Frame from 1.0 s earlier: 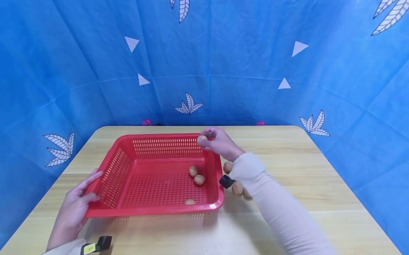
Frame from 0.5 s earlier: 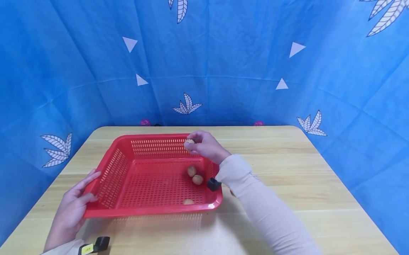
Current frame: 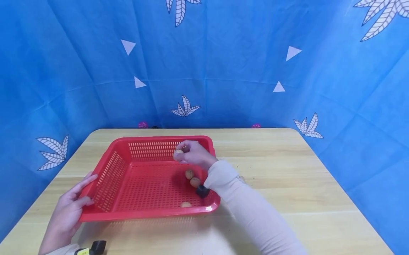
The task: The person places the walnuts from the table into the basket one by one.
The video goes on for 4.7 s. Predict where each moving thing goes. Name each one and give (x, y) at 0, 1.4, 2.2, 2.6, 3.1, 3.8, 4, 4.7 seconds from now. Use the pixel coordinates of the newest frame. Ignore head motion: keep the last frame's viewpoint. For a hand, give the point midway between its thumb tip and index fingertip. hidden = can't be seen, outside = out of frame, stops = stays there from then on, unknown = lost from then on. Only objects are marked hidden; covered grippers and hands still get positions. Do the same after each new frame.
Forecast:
light brown walnut: (178, 154) (183, 183) (187, 191) (185, 195) stops
right hand: (172, 155) (176, 188) (179, 196) (173, 191) (171, 169) (210, 153) (227, 155) (255, 183)

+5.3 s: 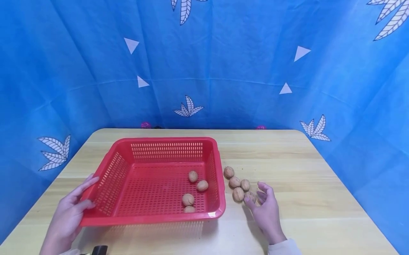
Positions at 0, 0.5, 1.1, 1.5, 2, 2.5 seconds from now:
light brown walnut: (250, 197) (252, 195) (254, 191) (254, 185) (247, 164) (238, 156)
right hand: (250, 192) (248, 193) (249, 189) (250, 182) (243, 163) (234, 153)

